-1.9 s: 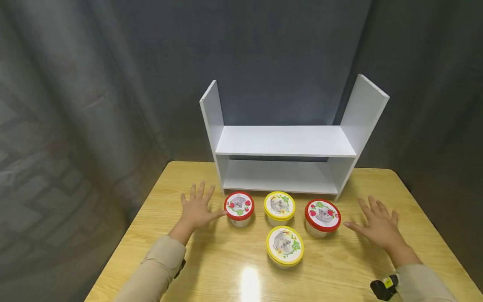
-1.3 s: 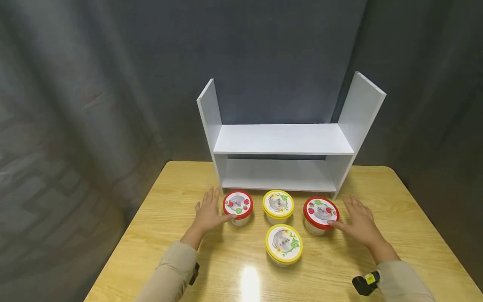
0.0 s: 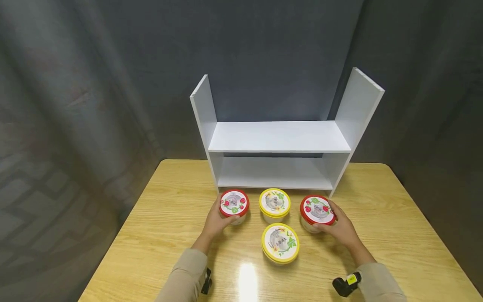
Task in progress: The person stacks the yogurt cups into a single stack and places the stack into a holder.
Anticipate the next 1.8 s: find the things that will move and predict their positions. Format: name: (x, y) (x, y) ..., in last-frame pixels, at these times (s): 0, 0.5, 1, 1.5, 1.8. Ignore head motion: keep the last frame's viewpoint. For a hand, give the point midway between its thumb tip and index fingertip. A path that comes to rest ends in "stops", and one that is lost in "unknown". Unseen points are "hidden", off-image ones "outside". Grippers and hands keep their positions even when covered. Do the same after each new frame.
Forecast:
yogurt cup with red lid: (318, 213) (320, 214) (318, 204) (300, 192) (285, 192)
right hand: (327, 214) (329, 215) (330, 204) (310, 192) (295, 190)

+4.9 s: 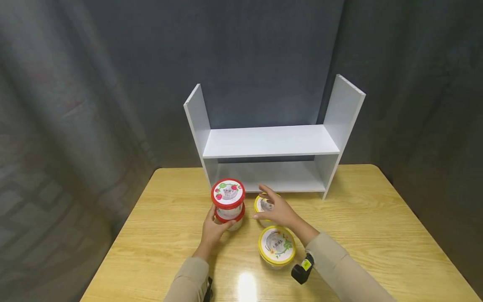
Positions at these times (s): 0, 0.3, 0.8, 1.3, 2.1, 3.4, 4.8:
yogurt cup with yellow lid: (277, 247) (277, 247) (277, 247) (277, 245) (278, 248) (275, 234) (256, 179)
right hand: (259, 201) (269, 212) (278, 231) (281, 241) (284, 248) (283, 235) (265, 176)

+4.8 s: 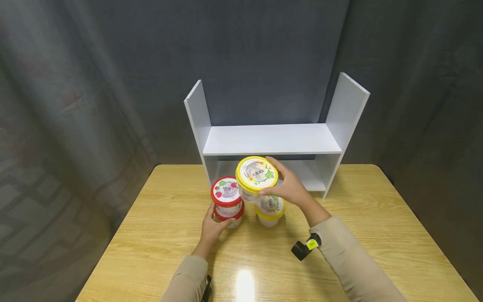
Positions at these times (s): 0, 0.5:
yogurt cup with yellow lid: (257, 178) (240, 175)
right hand: (266, 174) (248, 169)

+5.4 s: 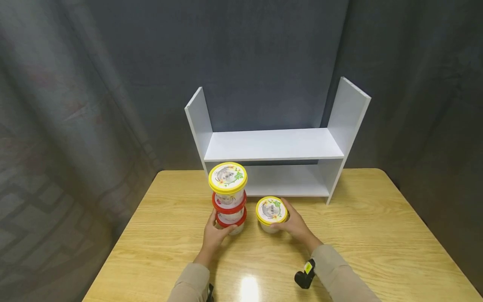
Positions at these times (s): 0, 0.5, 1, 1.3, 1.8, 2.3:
yogurt cup with yellow lid: (272, 214) (272, 216) (275, 210) (276, 204) (274, 189) (273, 169)
right hand: (280, 213) (280, 215) (284, 209) (286, 202) (286, 185) (286, 163)

